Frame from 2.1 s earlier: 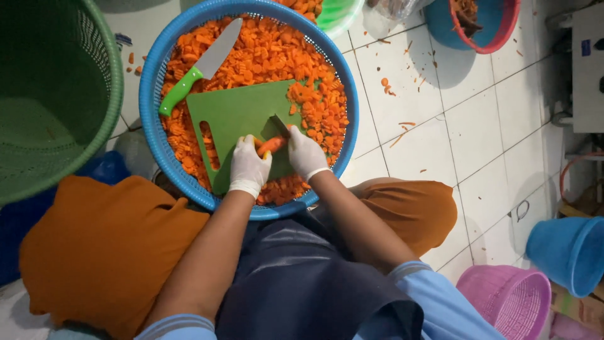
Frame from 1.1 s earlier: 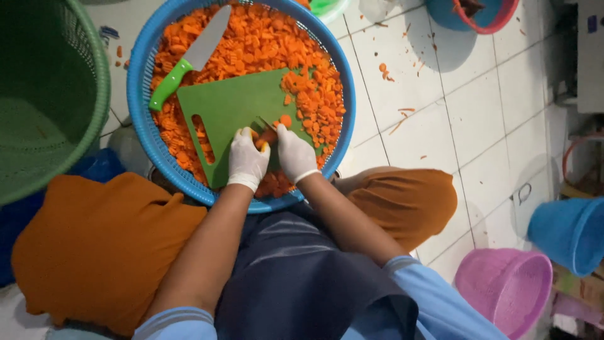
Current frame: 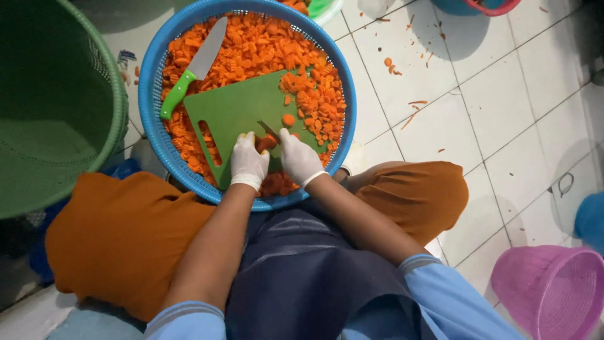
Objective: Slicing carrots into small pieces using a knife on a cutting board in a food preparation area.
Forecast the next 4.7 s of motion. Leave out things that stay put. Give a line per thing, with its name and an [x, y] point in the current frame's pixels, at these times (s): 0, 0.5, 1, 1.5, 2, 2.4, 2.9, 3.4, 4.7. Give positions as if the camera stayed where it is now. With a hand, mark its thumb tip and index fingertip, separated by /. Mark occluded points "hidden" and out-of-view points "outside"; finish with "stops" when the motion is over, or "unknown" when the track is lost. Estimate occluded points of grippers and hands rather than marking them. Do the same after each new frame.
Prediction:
crinkle cutter with black handle: [270, 132] [263, 129] [279, 128] [312, 120] [303, 132] [281, 126] [265, 132] [310, 126] [312, 130]
short carrot piece: [265, 143] [261, 143] [265, 144] [269, 13] hidden hidden hidden hidden hidden
thick carrot chunk: hidden hidden hidden [294, 137] [294, 137] [266, 131] [261, 136] [273, 133] [293, 124]
left hand: [265, 152]/[255, 137] [263, 148]/[257, 143] [267, 151]/[258, 146] [300, 53]/[272, 5] [277, 140]/[272, 125] [269, 136]/[264, 134] [264, 137]/[262, 135] [272, 144]/[266, 129] [297, 135]/[294, 120]
right hand: [285, 147]/[282, 133] [278, 143]/[274, 132] [287, 139]/[289, 133] [319, 135]/[318, 125] [309, 145]/[313, 138] [290, 140]/[291, 132] [279, 145]/[277, 136] [312, 139]/[314, 133] [317, 144]/[320, 136]

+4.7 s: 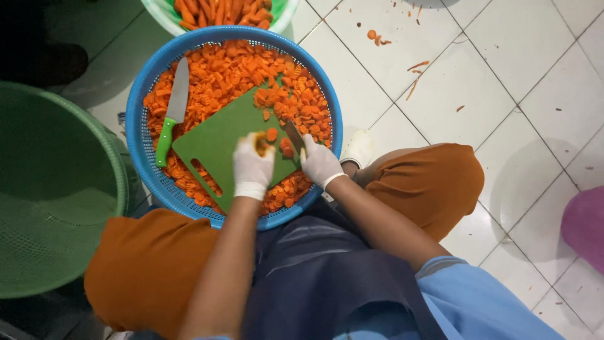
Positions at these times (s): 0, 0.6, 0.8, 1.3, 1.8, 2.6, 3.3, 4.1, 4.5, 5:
crinkle cutter with black handle: [294, 137] [292, 144] [291, 144] [288, 145] [286, 146] [280, 137] [273, 128] [327, 71] [321, 80] [328, 76]
pile of carrot slices: [282, 102] [282, 102] [282, 102] [282, 102] [282, 102] [282, 102] [277, 106] [281, 113] [293, 116] [229, 97]
thick carrot chunk: [262, 144] [280, 144] [280, 144] [278, 145] [278, 145] [266, 135] [262, 142] hidden hidden hidden
left hand: [274, 150]/[266, 138] [286, 152]/[278, 144] [286, 151]/[278, 144] [285, 149]/[279, 146] [285, 151]/[280, 147] [267, 140]/[262, 137] [266, 145]/[262, 141] [287, 141]/[287, 125] [310, 147]/[321, 128] [248, 120]/[247, 99]
right hand: [303, 149]/[306, 140] [303, 155]/[305, 152] [304, 155]/[305, 152] [300, 157]/[302, 153] [295, 159]/[297, 156] [290, 148]/[292, 142] [282, 136]/[284, 130] [347, 83]/[346, 81] [340, 91]/[337, 88] [352, 86]/[348, 85]

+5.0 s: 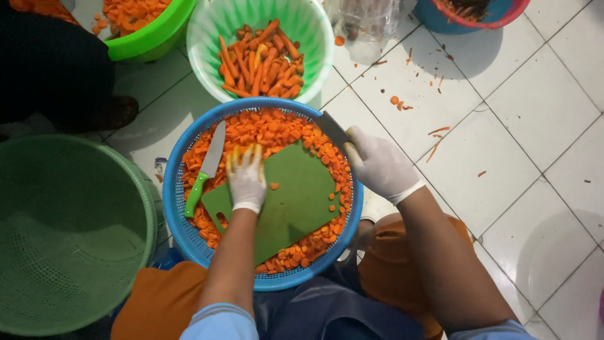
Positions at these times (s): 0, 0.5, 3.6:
crinkle cutter with black handle: [334, 132] [322, 168] [297, 151]
left hand: [262, 165]/[262, 147] [270, 178]/[265, 170] unknown
right hand: [348, 148]/[347, 145] [338, 178]/[339, 176] [292, 49]/[289, 44]

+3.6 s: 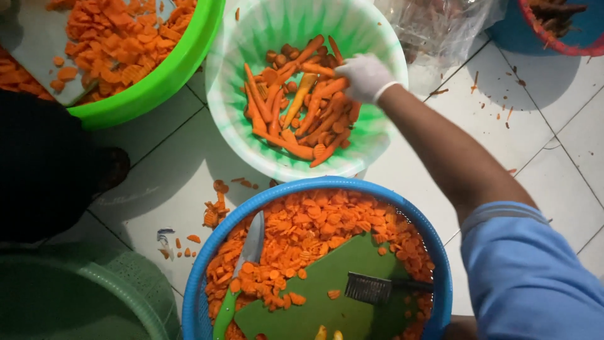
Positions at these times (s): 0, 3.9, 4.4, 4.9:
tapered orange carrot: [319, 70] [252, 217] stops
thick pointed orange carrot: hidden hidden [334, 102] [350, 146]
slim orange carrot: hidden hidden [336, 89] [338, 126]
right hand: [347, 89]/[342, 81] [299, 125]/[296, 115] [320, 88]/[310, 61] [359, 146]/[364, 141]

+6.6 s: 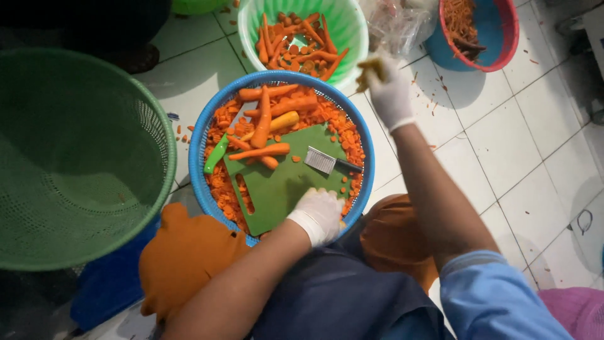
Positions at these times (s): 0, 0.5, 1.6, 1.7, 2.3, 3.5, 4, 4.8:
crinkle cutter with black handle: [327, 161] [322, 155] [332, 147] [325, 148] [324, 124] [335, 146] [322, 152] [367, 77]
slim orange carrot: [253, 153] [253, 153] [253, 153] [253, 153] [253, 153] [308, 169] stops
slim orange carrot: [261, 151] [259, 154] [300, 168] [296, 169] [301, 172] [314, 193] [313, 190] [312, 179]
left hand: [345, 223]/[336, 204] [272, 154]/[276, 137] [289, 175]/[279, 170] [288, 176]/[278, 171] [288, 168]/[275, 164] [304, 178]/[301, 170] [310, 191]/[305, 167] [305, 186]/[303, 165]
right hand: [369, 71]/[358, 65] [338, 162]/[340, 152] [335, 159]/[336, 146] [332, 161]/[331, 148] [334, 138]/[330, 133] [340, 157]/[338, 148] [332, 166]/[330, 153] [371, 92]/[375, 73]

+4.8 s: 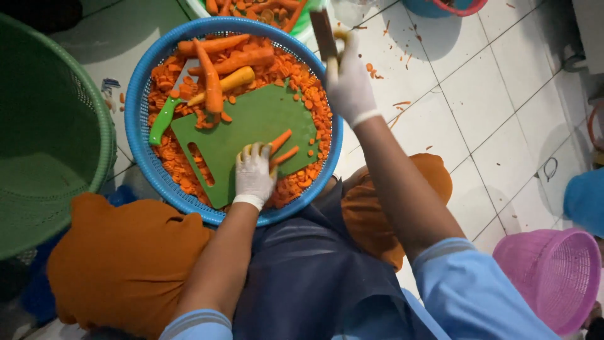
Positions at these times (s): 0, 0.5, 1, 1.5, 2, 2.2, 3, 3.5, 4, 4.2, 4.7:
crinkle cutter with black handle: [325, 40] [302, 142] [292, 140] [287, 142] [284, 142] [293, 136] [285, 140] [282, 145] [278, 142] [277, 147] [277, 142]
left hand: [273, 167]/[269, 145] [277, 168]/[272, 150] [277, 165]/[271, 152] [278, 166]/[270, 155] stops
right hand: [332, 57]/[336, 35] [311, 156]/[312, 146] [302, 154]/[303, 142] [297, 157]/[295, 141] [298, 157]/[294, 140] [302, 151]/[302, 138] [294, 153]/[292, 142] [291, 160]/[290, 150] [290, 153]/[288, 144] [289, 161]/[286, 145] [289, 153]/[287, 142]

